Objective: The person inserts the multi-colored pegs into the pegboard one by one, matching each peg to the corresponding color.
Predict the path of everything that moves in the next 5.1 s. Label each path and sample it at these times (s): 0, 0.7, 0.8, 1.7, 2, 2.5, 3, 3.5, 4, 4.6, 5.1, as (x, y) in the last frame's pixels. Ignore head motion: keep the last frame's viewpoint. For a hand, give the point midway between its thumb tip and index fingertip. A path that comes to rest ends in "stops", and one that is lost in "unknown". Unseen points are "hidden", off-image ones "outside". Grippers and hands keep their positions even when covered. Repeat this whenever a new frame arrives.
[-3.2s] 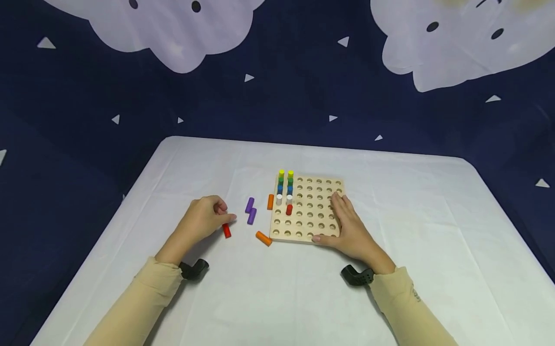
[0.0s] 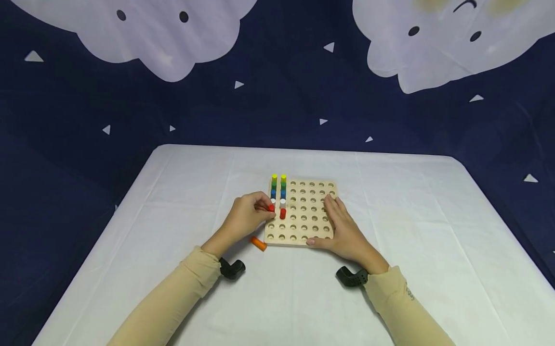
purple peg: (246, 222) (246, 222) (246, 222) (246, 222) (252, 221) (255, 221) (254, 220) (253, 221) (255, 217) (273, 216) (280, 218)
left hand: (274, 213) (275, 216) (275, 216) (252, 218) (255, 222) (258, 224) (256, 223) (254, 224) (257, 221) (275, 222) (282, 225)

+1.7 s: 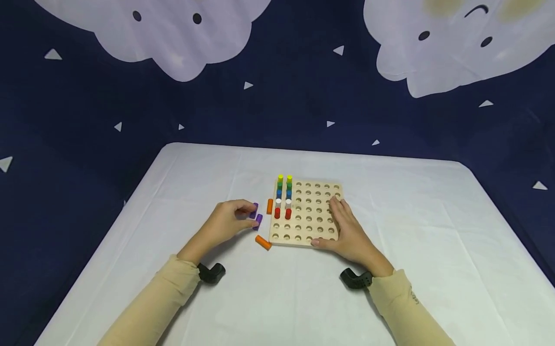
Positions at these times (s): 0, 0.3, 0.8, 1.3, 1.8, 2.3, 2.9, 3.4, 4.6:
purple peg: (258, 222) (258, 220) (261, 220) (260, 219) (259, 220) (261, 216) (279, 216) (286, 218) (287, 224)
left hand: (258, 217) (261, 222) (263, 224) (261, 223) (260, 223) (262, 220) (281, 222) (288, 225) (284, 229)

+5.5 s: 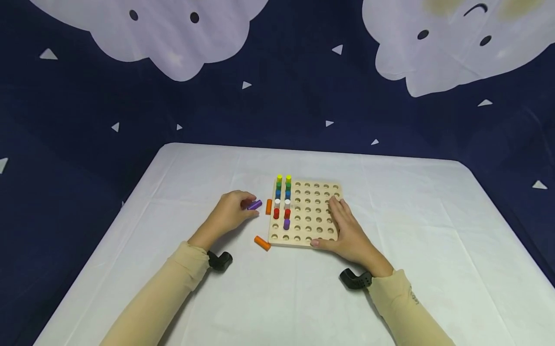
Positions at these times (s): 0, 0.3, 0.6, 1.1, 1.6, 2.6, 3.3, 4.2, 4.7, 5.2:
purple peg: (255, 205) (256, 206) (252, 208) (251, 209) (254, 208) (273, 217) (275, 223) stops
orange peg: (262, 243) (262, 243) (262, 243) (262, 243) (262, 243) (262, 243) (262, 243) (262, 244) (261, 244) (259, 229)
left hand: (258, 207) (257, 208) (253, 210) (253, 211) (256, 212) (275, 224) (277, 228) (267, 249) (265, 249) (262, 234)

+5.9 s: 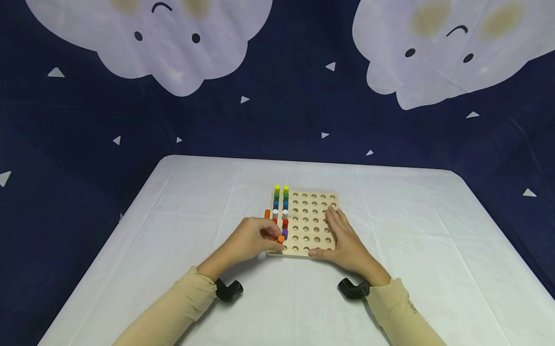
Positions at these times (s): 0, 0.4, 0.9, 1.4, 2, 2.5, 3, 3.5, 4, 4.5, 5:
orange peg: (267, 214) (267, 214) (267, 214) (267, 214) (267, 214) (267, 214) (267, 214) (267, 214) (266, 214) (261, 217) (264, 235)
left hand: (282, 245) (285, 249) (286, 247) (286, 245) (288, 246) (286, 247) (285, 247) (263, 213) (267, 216) (263, 221) (267, 240)

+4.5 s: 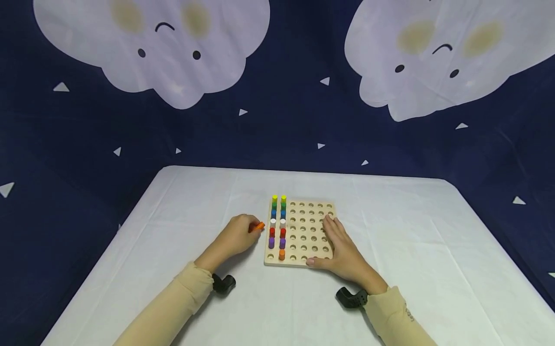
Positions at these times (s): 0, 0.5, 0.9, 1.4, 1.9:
orange peg: (259, 227) (262, 244) (268, 250) stops
left hand: (261, 230) (265, 250) (271, 257) stops

